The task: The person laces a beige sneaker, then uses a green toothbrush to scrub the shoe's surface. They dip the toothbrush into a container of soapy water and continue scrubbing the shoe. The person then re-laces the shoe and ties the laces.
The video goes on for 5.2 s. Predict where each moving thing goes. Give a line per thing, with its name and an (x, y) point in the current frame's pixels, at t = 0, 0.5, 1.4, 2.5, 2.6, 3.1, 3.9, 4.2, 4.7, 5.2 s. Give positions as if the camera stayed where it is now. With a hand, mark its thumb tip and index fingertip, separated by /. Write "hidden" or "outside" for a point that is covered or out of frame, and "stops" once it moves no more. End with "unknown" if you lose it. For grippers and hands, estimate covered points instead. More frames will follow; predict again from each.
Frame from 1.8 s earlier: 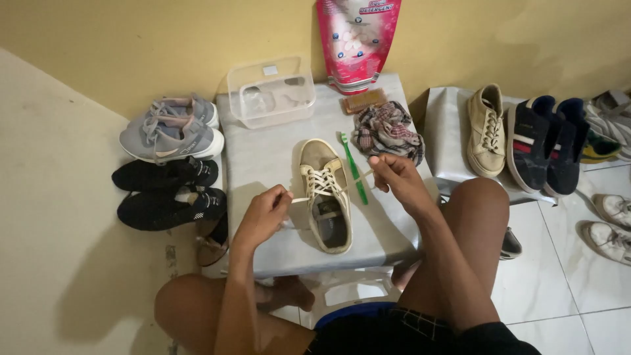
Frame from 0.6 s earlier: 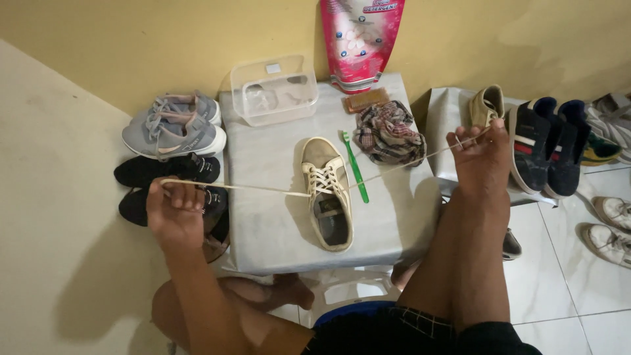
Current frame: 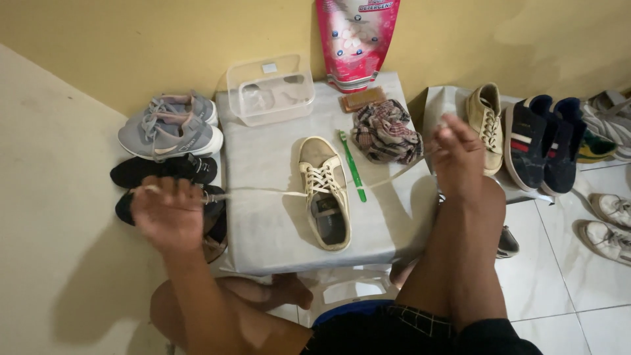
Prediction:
left hand: (140, 188)/(151, 194) (305, 200)/(297, 188) (309, 212)/(298, 201) (303, 204)/(304, 198) (297, 201)/(298, 198) (218, 173)/(220, 171) (289, 207)/(287, 198) (308, 205)/(308, 199) (306, 208)/(306, 203) (305, 200)/(307, 205)
right hand: (444, 132)/(449, 115) (358, 169)/(360, 150) (317, 206)/(317, 200) (309, 209)/(309, 204) (311, 208)/(310, 197) (331, 178)/(324, 171) (327, 199)/(324, 191) (319, 203)/(317, 197) stops

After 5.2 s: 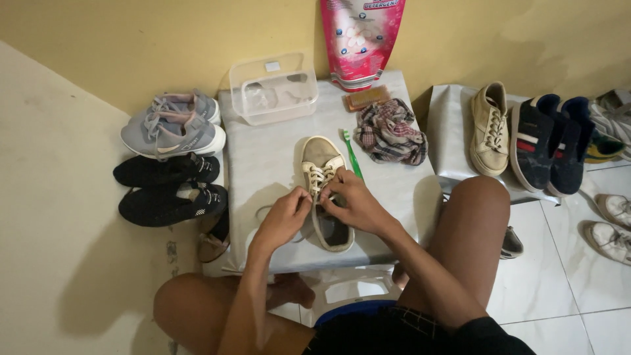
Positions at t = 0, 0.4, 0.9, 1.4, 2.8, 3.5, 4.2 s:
left hand: (309, 200)/(311, 205) (307, 199)/(314, 210) (299, 204)/(301, 217) (318, 218)/(302, 188) (298, 190)/(296, 200) (306, 198)/(309, 194) (306, 196)/(307, 195)
right hand: (319, 202)/(323, 199) (322, 196)/(329, 196) (343, 186)/(343, 180) (338, 207)/(347, 191) (340, 209)/(345, 193) (341, 208)/(345, 192) (319, 197)/(320, 193)

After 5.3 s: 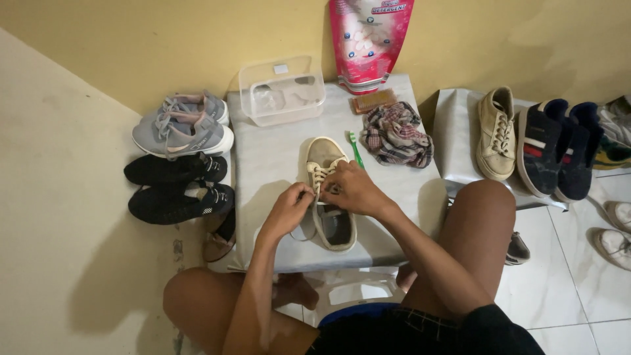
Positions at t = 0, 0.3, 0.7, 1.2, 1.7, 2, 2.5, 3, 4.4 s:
left hand: (311, 194)/(314, 196) (311, 193)/(316, 200) (314, 193)/(315, 195) (314, 194)/(314, 196) (311, 197)/(315, 204) (312, 198)/(313, 194) (311, 198)/(316, 192) (315, 211)/(312, 185) (252, 188)/(255, 197)
right hand: (318, 197)/(324, 191) (319, 197)/(326, 194) (321, 198)/(323, 195) (320, 196)/(323, 195) (319, 193)/(325, 195) (328, 187)/(326, 189) (340, 216)/(345, 191) (345, 208)/(349, 185) (347, 211)/(350, 190)

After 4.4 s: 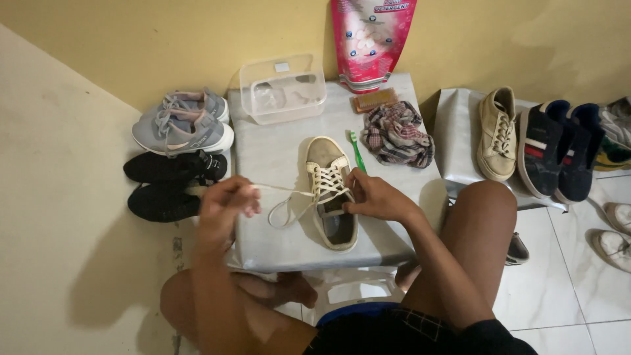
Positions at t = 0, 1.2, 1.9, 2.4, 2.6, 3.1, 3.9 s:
left hand: (252, 187)/(255, 196) (161, 152)/(190, 140) (291, 201)/(289, 195) (312, 207)/(312, 203) (313, 205)/(311, 204) (312, 203)/(309, 213) (312, 201)/(315, 210)
right hand: (347, 210)/(350, 189) (350, 203)/(349, 191) (339, 205)/(333, 191) (330, 197)/(332, 192) (330, 199)/(335, 194) (329, 202)/(329, 191) (325, 195)/(333, 195)

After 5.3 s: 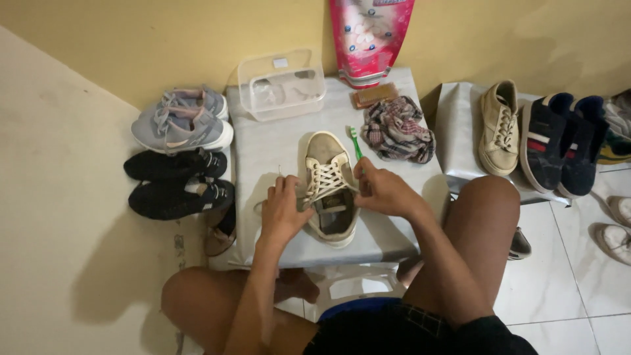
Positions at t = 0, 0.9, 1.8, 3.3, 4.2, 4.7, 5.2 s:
white shoelace: (325, 181) (323, 184) (315, 188) (313, 190) (328, 179) (329, 182) (334, 184)
left hand: (308, 213)/(299, 187) (306, 185)/(302, 202) (207, 182)/(196, 187) (262, 152)/(256, 159) (345, 199)/(343, 201) (317, 192)/(324, 186) (317, 196)/(319, 192)
right hand: (356, 203)/(358, 179) (350, 206)/(353, 188) (351, 205)/(353, 187) (350, 200)/(350, 194) (355, 196)/(348, 198) (390, 165)/(385, 162) (491, 118)/(493, 123)

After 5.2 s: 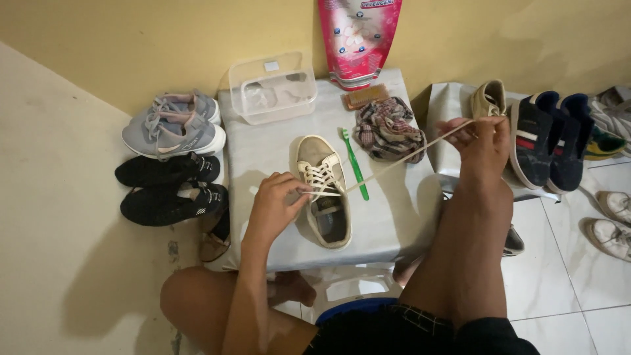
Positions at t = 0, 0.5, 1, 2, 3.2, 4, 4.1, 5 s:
left hand: (310, 197)/(312, 193) (304, 190)/(310, 185) (317, 205)/(309, 180) (306, 206)/(297, 200) (237, 197)/(236, 216) (226, 174)/(223, 178) (257, 186)/(247, 181) (330, 210)/(326, 203)
right hand: (479, 116)/(482, 121) (463, 137)/(459, 134) (337, 212)/(347, 185) (339, 210)/(342, 193) (422, 139)/(412, 152) (431, 130)/(435, 136) (408, 140)/(412, 139) (348, 183)/(348, 179)

